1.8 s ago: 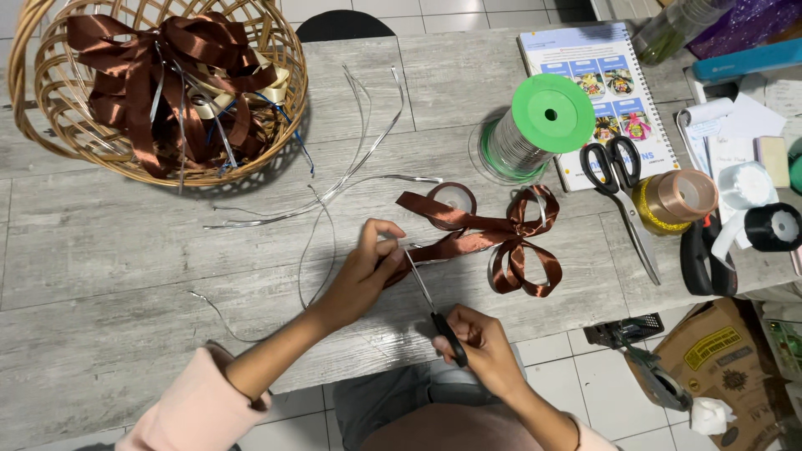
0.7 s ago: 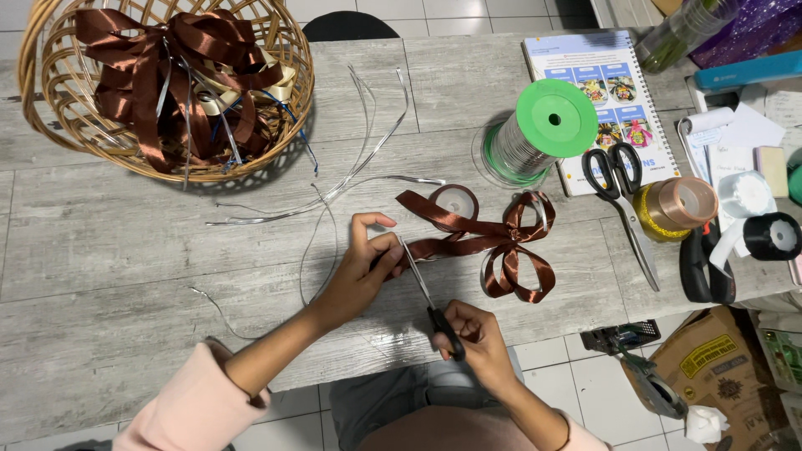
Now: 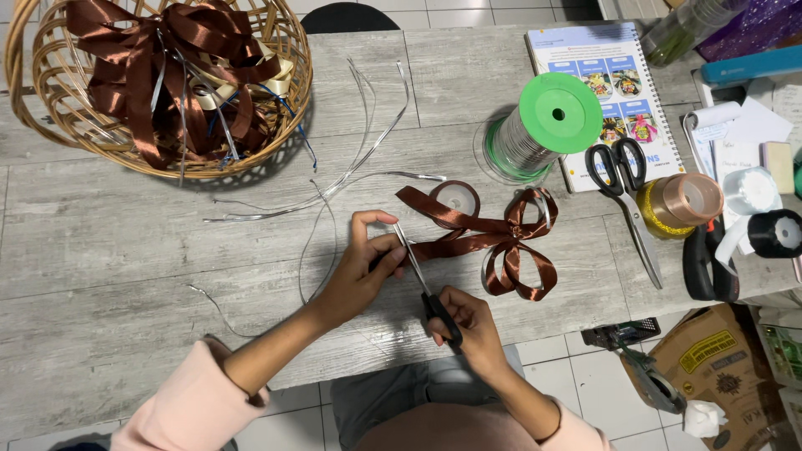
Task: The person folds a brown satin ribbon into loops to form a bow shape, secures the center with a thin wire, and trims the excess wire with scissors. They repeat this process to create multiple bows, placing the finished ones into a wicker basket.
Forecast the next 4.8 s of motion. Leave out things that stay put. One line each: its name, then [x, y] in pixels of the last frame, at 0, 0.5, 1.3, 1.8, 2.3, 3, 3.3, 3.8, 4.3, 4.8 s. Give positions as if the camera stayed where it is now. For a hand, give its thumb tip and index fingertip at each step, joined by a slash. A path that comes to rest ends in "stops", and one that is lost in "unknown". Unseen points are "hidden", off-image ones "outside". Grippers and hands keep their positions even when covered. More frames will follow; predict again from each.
small black-handled scissors: [426, 293] [477, 276] [604, 269] [610, 294] stops
brown satin bow tied with wire: [514, 234] [511, 236] [507, 245] [459, 242] [519, 178] [285, 91] [155, 54] [111, 31] [119, 46] [119, 46]
roll of brown satin ribbon: [454, 203] [454, 203] [454, 203] [454, 203] [454, 203] [454, 203] [454, 203] [454, 203] [454, 203] [420, 210]
length of brown satin ribbon: hidden hidden hidden hidden [332, 300] [332, 300] [332, 300] [332, 300] [332, 300] [328, 316]
left hand: [402, 250]/[393, 228] [393, 248]/[393, 224] [429, 237]/[439, 242] [439, 218]/[441, 239] [397, 272]/[419, 174] [144, 241]/[144, 176] outside outside outside [424, 250]/[414, 193]
right hand: [428, 321]/[443, 327] [470, 305]/[480, 307] [620, 273]/[613, 257] [477, 254]/[469, 250] [528, 187]/[528, 151] [282, 88]/[292, 85] [143, 51]/[174, 63] outside [284, 166]/[269, 132] [429, 234]/[423, 203]

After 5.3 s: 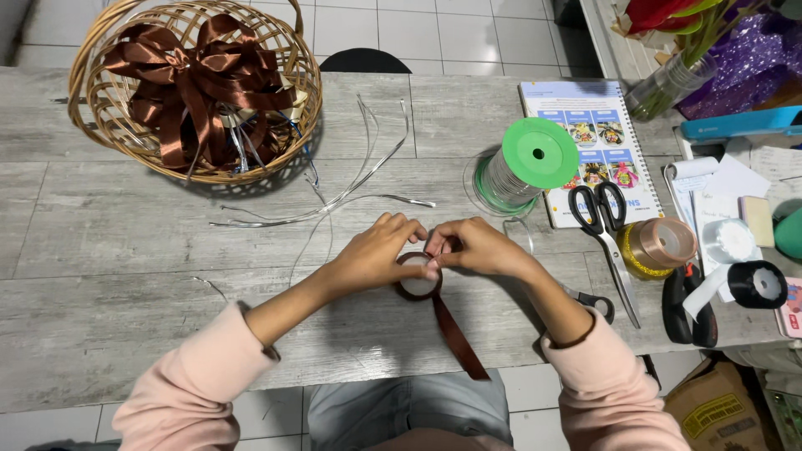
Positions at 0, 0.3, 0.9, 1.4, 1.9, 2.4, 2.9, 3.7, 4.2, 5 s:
roll of brown satin ribbon: [417, 276] [410, 276] [395, 266] [393, 267] [388, 271] stops
length of brown satin ribbon: [456, 338] [420, 322] [469, 207] [480, 234] [530, 142] [510, 39] [472, 113] [448, 118] [409, 112] [404, 84]
left hand: [433, 277]/[423, 242] [418, 277]/[416, 253] [406, 278]/[412, 251] [438, 238]/[446, 233] [423, 206]/[418, 170] [425, 112]/[444, 108] [457, 159]/[460, 142] [465, 146]/[449, 131] [407, 102]/[395, 89] [386, 91]/[385, 81]
right hand: [432, 268]/[430, 258] [435, 246]/[432, 238] [462, 214]/[460, 189] [524, 254]/[490, 234] [693, 115]/[680, 128] [533, 120]/[511, 103] [461, 125]/[471, 109] [466, 129]/[475, 123] [487, 149]/[493, 145] [608, 35]/[615, 21]

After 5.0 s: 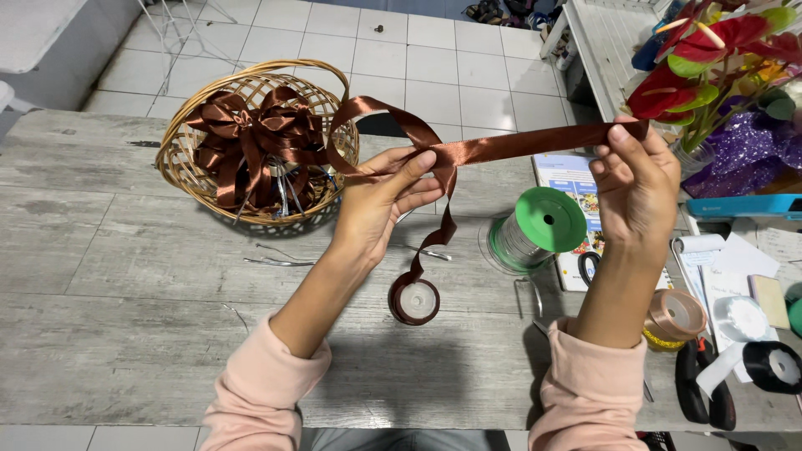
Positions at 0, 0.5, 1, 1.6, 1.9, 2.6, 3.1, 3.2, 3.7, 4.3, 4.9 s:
length of brown satin ribbon: [441, 155] [433, 146] [426, 150] [368, 117] [459, 205] [501, 258] [502, 249] [502, 244] [489, 233] [489, 228] [486, 225]
left hand: [428, 160]/[426, 152] [420, 148]/[418, 147] [429, 146]/[421, 145] [359, 113]/[349, 111] [458, 199]/[455, 181] [501, 259]/[497, 245] [500, 250]/[493, 245] [502, 241]/[494, 241] [490, 228]/[446, 234] [487, 226]/[478, 213] [484, 222]/[481, 213]
right hand: [611, 131]/[617, 120] [593, 127]/[593, 114] [455, 234]/[436, 185] [691, 390]/[690, 377] [549, 315]/[532, 306] [508, 270]/[518, 256] [508, 251]/[518, 243] [507, 246]/[517, 241] [498, 233]/[505, 226] [496, 230]/[500, 217] [492, 230]/[493, 218]

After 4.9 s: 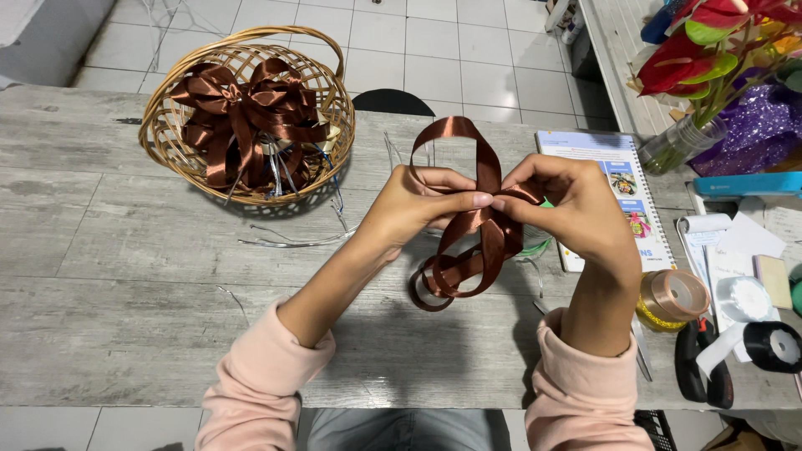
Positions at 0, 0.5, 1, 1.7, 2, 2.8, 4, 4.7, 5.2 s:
length of brown satin ribbon: [489, 204] [481, 206] [497, 230] [498, 213] [495, 196] [500, 195] [484, 175] [483, 163] [480, 158]
left hand: [487, 201]/[483, 191] [481, 205]/[473, 201] [496, 234]/[487, 226] [519, 222]/[498, 202] [494, 207]/[483, 171] [503, 200]/[482, 178] [493, 175]/[472, 166] [489, 173]/[473, 152] [480, 157]/[472, 146]
right hand: [494, 209]/[496, 196] [584, 184]/[600, 133] [663, 96]/[688, 97] [536, 143]/[565, 131] [493, 182]/[503, 182] [512, 202]/[505, 190] [491, 178]/[500, 170] [490, 167]/[499, 155] [488, 165]/[496, 159]

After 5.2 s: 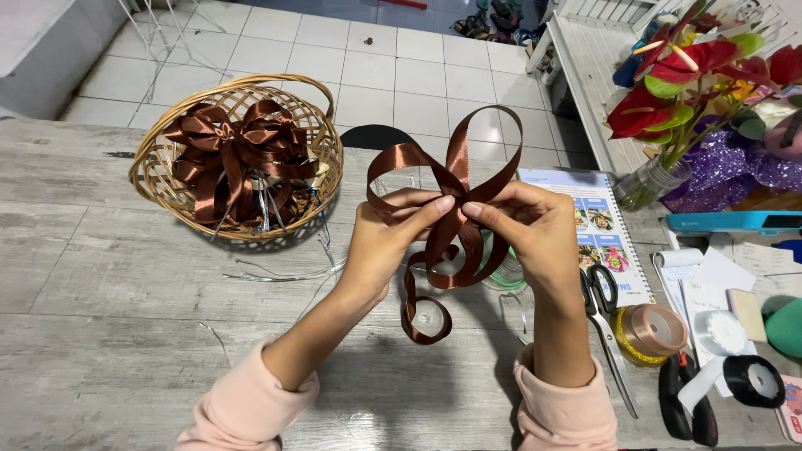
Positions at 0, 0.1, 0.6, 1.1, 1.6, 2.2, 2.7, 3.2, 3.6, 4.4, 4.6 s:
length of brown satin ribbon: [457, 202] [459, 203] [459, 202] [460, 206] [456, 207] [384, 154] [290, 126] [426, 183] [467, 247] [465, 229] [463, 224]
left hand: [456, 202]/[450, 191] [457, 201]/[450, 194] [461, 203]/[458, 199] [460, 206]/[454, 205] [461, 210]/[449, 207] [373, 155]/[375, 155] [285, 117]/[287, 117] [421, 187]/[402, 177] [469, 241]/[460, 233] [466, 234]/[458, 224] [464, 230]/[454, 220]
right hand: [464, 208]/[472, 202] [464, 209]/[471, 201] [462, 206]/[472, 199] [463, 207]/[473, 201] [464, 209]/[473, 197] [404, 241]/[413, 214] [601, 312]/[594, 305] [431, 318]/[413, 311] [473, 247]/[513, 245] [466, 233]/[480, 227] [463, 223]/[472, 223]

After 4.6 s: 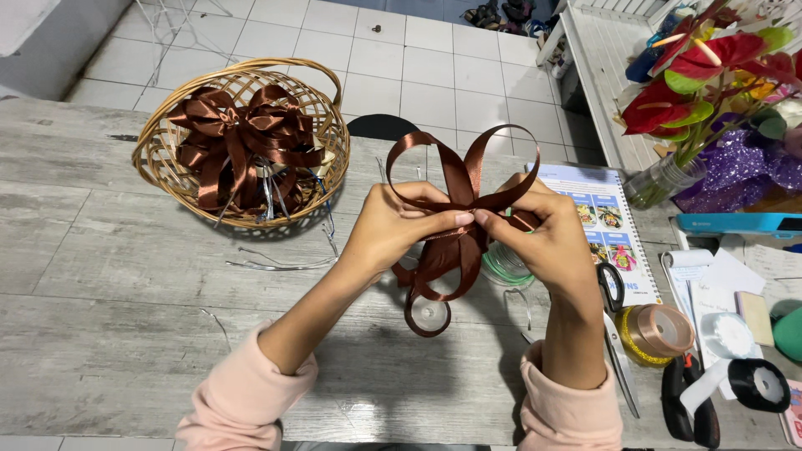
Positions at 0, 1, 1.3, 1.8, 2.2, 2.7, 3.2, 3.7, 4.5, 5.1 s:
length of brown satin ribbon: [471, 218] [465, 217] [467, 212] [467, 214] [466, 214] [464, 218] [373, 232] [408, 264] [403, 251] [435, 221]
left hand: [473, 224]/[462, 213] [467, 216]/[452, 205] [470, 213]/[461, 209] [467, 215]/[458, 208] [464, 215]/[456, 209] [463, 226]/[446, 212] [376, 249]/[364, 232] [410, 271]/[404, 246] [382, 264]/[368, 240] [439, 221]/[426, 218]
right hand: [472, 217]/[480, 217] [463, 227]/[464, 205] [465, 217]/[470, 198] [457, 216]/[462, 196] [456, 217]/[461, 198] [457, 219]/[461, 199] [461, 212]/[452, 209] [429, 253]/[427, 244] [445, 239]/[432, 226] [538, 279]/[544, 267]

